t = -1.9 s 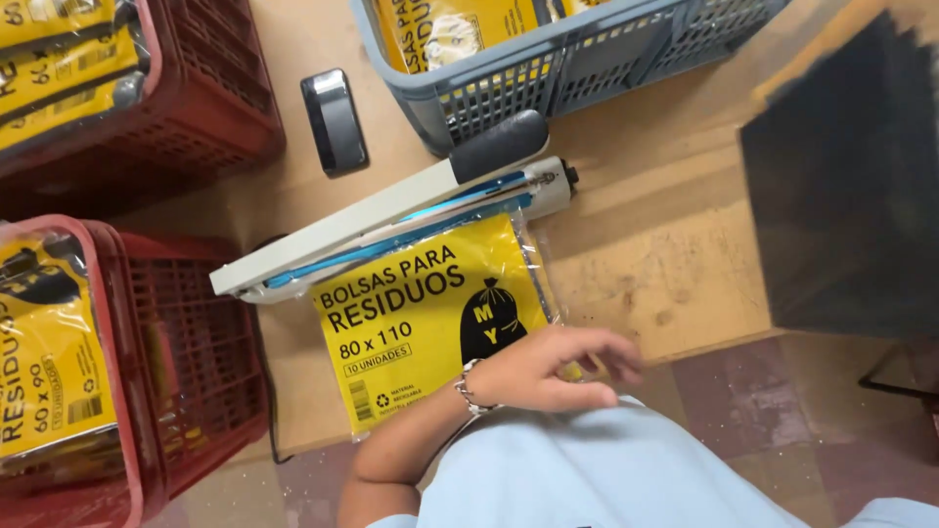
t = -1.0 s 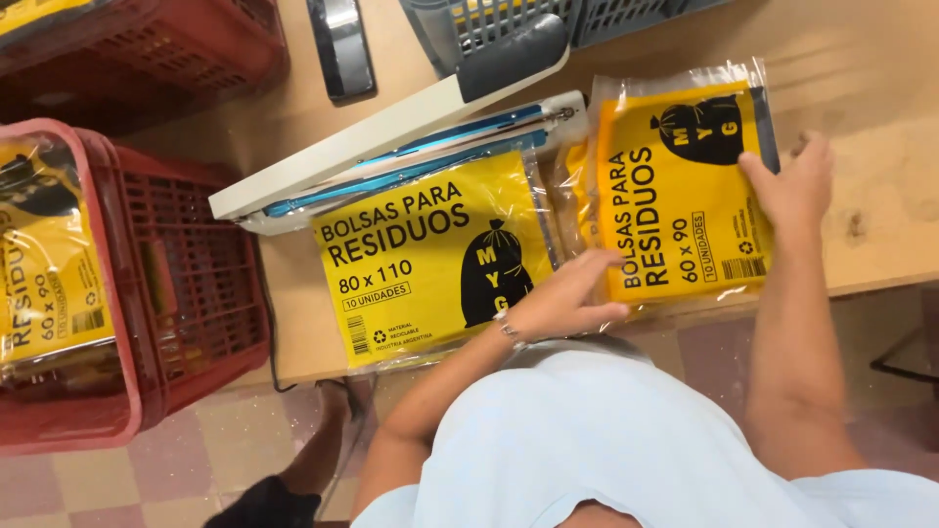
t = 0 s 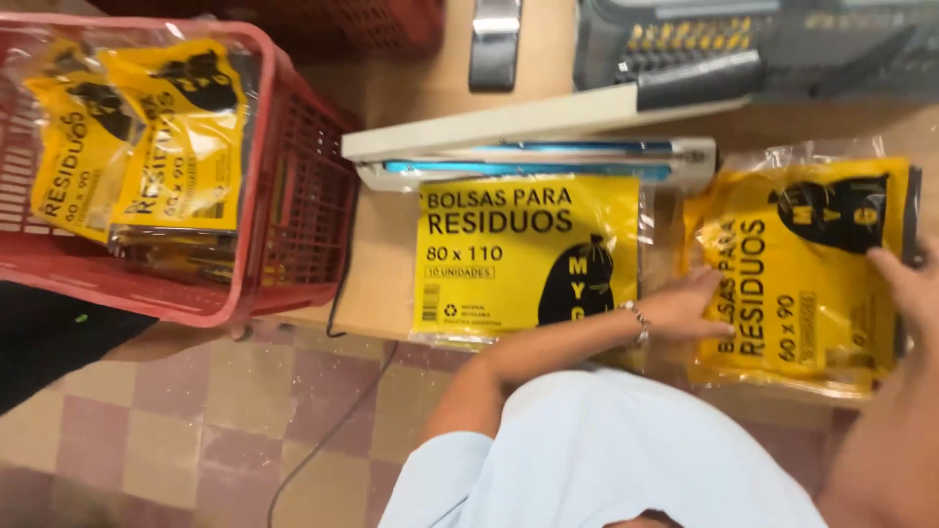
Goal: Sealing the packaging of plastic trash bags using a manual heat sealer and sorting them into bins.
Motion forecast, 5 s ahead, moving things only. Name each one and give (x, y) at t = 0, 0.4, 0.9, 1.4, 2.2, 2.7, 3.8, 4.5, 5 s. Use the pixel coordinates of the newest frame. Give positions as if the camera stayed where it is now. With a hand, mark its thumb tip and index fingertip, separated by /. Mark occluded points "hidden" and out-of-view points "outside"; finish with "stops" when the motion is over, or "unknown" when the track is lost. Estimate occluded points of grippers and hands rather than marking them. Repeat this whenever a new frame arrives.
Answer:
white manual heat sealer with lever: (543, 129) (543, 129) (543, 129) (543, 129) (535, 151) (540, 155) (536, 143) stops
yellow 60x90 trash bag pack: (807, 271) (754, 271) (526, 273) (522, 254) (516, 260) (514, 264) (520, 258) (457, 295) (128, 246)
yellow 60x90 trash bag pack: hidden hidden (743, 261) (743, 261) (743, 261) (743, 261) (743, 261) (743, 261) (757, 276)
left hand: (736, 330)/(727, 277) (623, 275)/(589, 184) (455, 210)/(464, 214) (435, 186)/(441, 196) (433, 187)/(436, 203) (456, 206)/(451, 214) (474, 213)/(468, 224) (419, 291)/(420, 279) outside/(9, 290)
right hand: (867, 249)/(893, 233) (798, 296)/(835, 272) (581, 226)/(597, 217) (604, 164)/(616, 170) (518, 131)/(554, 136) (522, 136)/(556, 138) (548, 77)/(556, 88) (379, 265)/(435, 264) (486, 274)/(510, 247)

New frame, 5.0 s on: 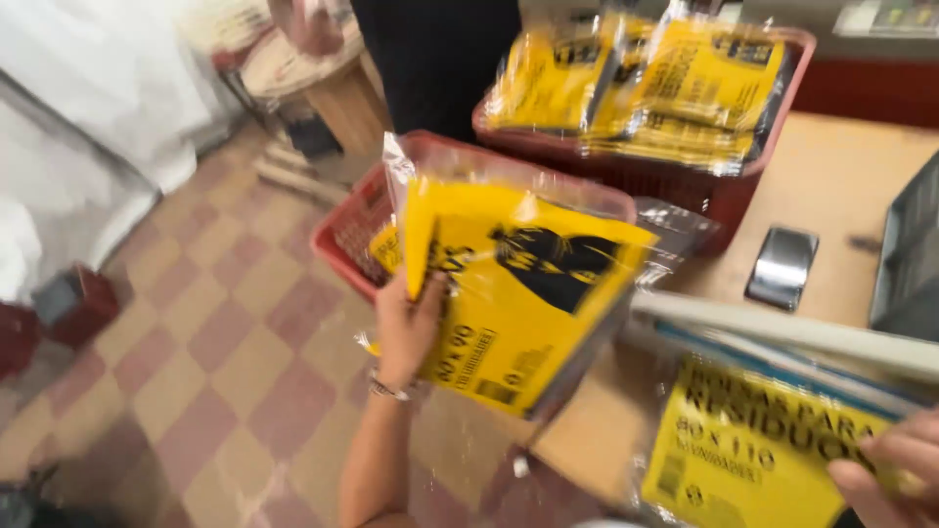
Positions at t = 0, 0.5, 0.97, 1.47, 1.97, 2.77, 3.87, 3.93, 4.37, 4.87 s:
white manual heat sealer with lever: (807, 345) (807, 345) (807, 345) (807, 345) (807, 345) (807, 345) (824, 365) (823, 362) (827, 369) (828, 372)
yellow 60x90 trash bag pack: (514, 293) (517, 253) stops
yellow 60x90 trash bag pack: outside outside outside outside outside (771, 464) (775, 452) (774, 445) (779, 447) (779, 454)
left hand: (438, 276)/(437, 288) (493, 254)/(473, 251) (518, 264)/(512, 238) (702, 438)/(705, 424) (918, 525)/(876, 412) (692, 356)/(689, 370) (701, 351)/(691, 377) (708, 359)/(696, 382) (733, 386)/(711, 397) (754, 391)/(712, 403)
right hand: (832, 462)/(877, 446) outside outside outside outside (890, 421)/(899, 443) (829, 345)/(853, 358) (830, 346)/(855, 361) (830, 351)/(856, 368) (827, 350)/(854, 369)

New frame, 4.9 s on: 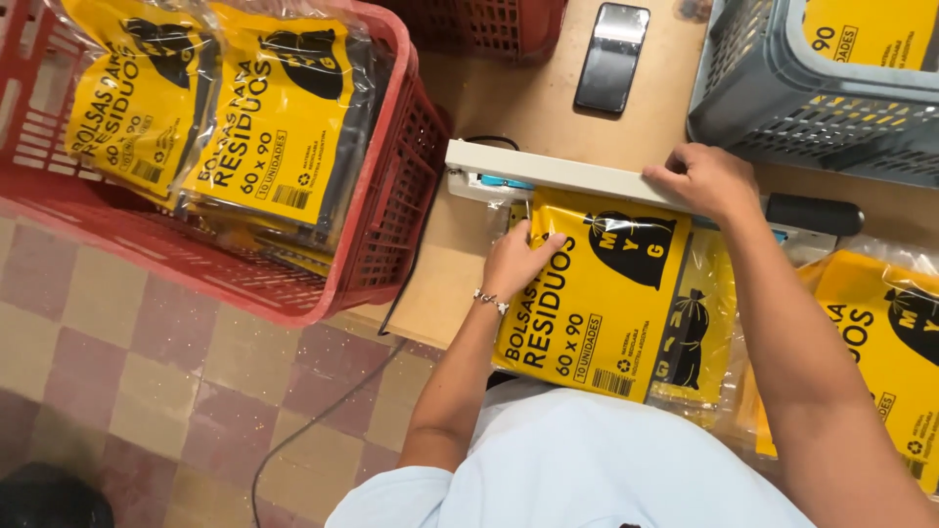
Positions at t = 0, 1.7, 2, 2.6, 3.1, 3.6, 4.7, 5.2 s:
white manual heat sealer with lever: (646, 188) (640, 169) (640, 169) (640, 169) (640, 169) (640, 169) (640, 169) (654, 182)
yellow 60x90 trash bag pack: (593, 296) (165, 147) (266, 107) (247, 109) stops
yellow 60x90 trash bag pack: (877, 352) hidden hidden (871, 372) (888, 373) (804, 361) (612, 295) (600, 295)
left hand: (573, 236)/(540, 252) outside/(10, 116) (294, 151)/(255, 133) (349, 232)/(364, 200) (516, 325)/(524, 302) (660, 381)/(660, 263) (530, 192)/(532, 198) (518, 190)/(515, 218)

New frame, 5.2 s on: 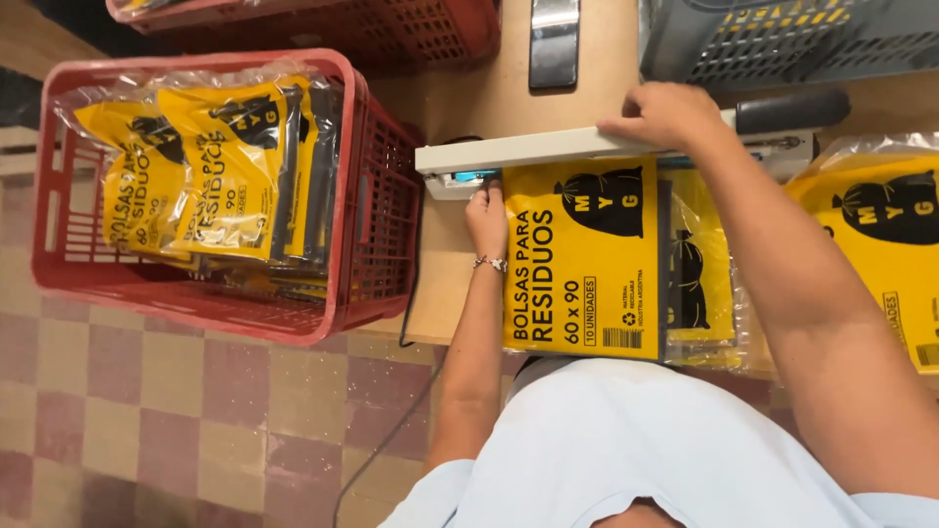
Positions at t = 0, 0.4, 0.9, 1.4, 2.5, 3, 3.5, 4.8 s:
white manual heat sealer with lever: (619, 144) (616, 151) (620, 152) (623, 150) (608, 128) stops
yellow 60x90 trash bag pack: (582, 261) (580, 262) (580, 248) (582, 258) (446, 349) (139, 199) (180, 177) (160, 183)
left hand: (493, 184)/(496, 210) (515, 198)/(517, 212) (544, 220)/(531, 233) (554, 228)/(543, 234) (441, 340)/(442, 318) outside (245, 183)/(230, 173) (593, 331)/(596, 284)
right hand: (595, 126)/(628, 118) (597, 137)/(626, 135) (597, 137)/(628, 137) (600, 139)/(631, 139) (543, 298)/(571, 255) unknown

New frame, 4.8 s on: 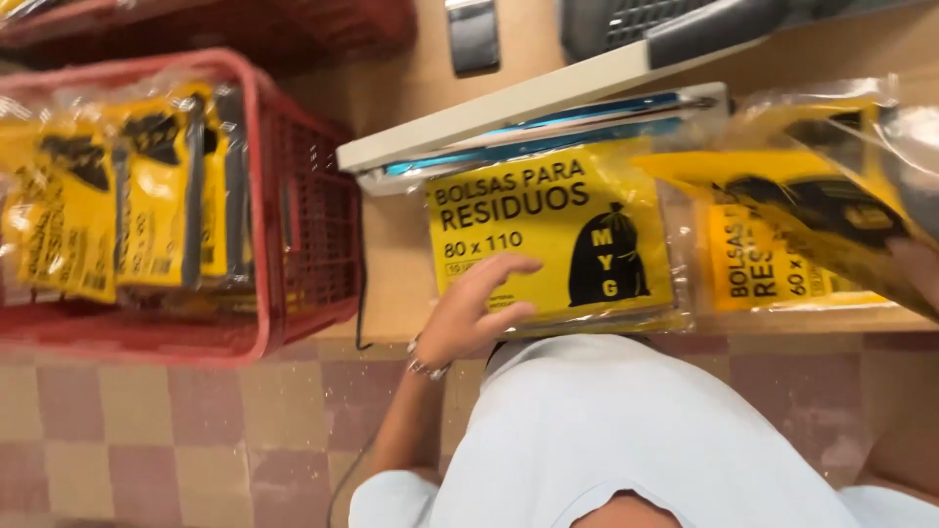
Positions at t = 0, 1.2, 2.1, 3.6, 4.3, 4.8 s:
yellow 60x90 trash bag pack: (807, 213) (532, 242) (533, 243) (529, 240) (456, 302) (225, 270)
left hand: (538, 311)/(538, 262) (438, 166)/(447, 197) (450, 180)/(456, 204) (473, 222)/(468, 239) (426, 324)/(415, 304) (143, 289)/(132, 291)
right hand: (853, 233)/(886, 218) (587, 138)/(610, 147) (518, 112)/(554, 114) (529, 49)/(540, 43) (485, 271)/(523, 254) unknown

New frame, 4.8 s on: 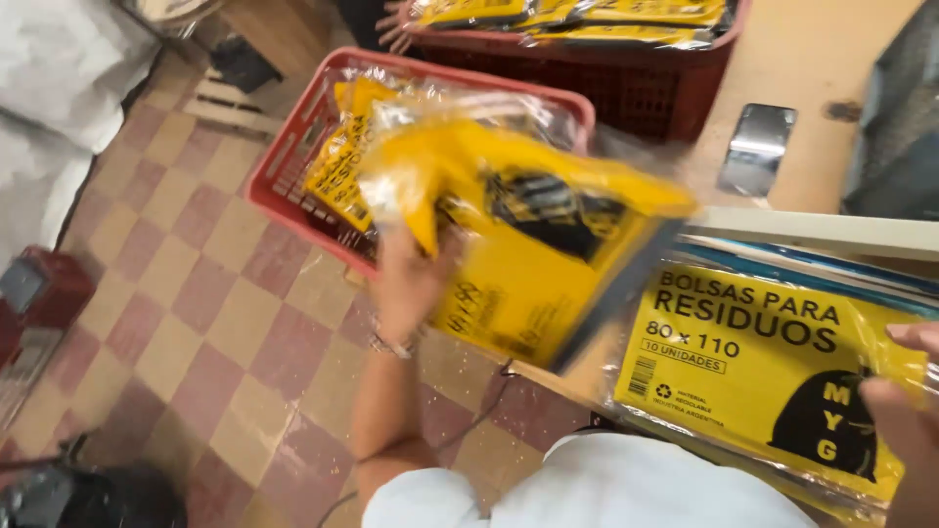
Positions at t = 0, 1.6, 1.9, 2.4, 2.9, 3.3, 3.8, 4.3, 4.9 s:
white manual heat sealer with lever: (822, 243) (822, 243) (822, 243) (822, 243) (846, 238) (792, 254) (790, 258) (792, 258) (821, 242)
yellow 60x90 trash bag pack: (528, 242) (468, 176) stops
yellow 60x90 trash bag pack: hidden outside (813, 383) (736, 358) (740, 356) (734, 360) (742, 359) stops
left hand: (462, 225)/(453, 223) (813, 432)/(800, 325) (719, 302)/(726, 304) (667, 259)/(661, 270) (667, 253)/(665, 275) (659, 258)/(653, 282) (696, 289)/(673, 298) (706, 308)/(673, 312) (692, 310)/(685, 310)

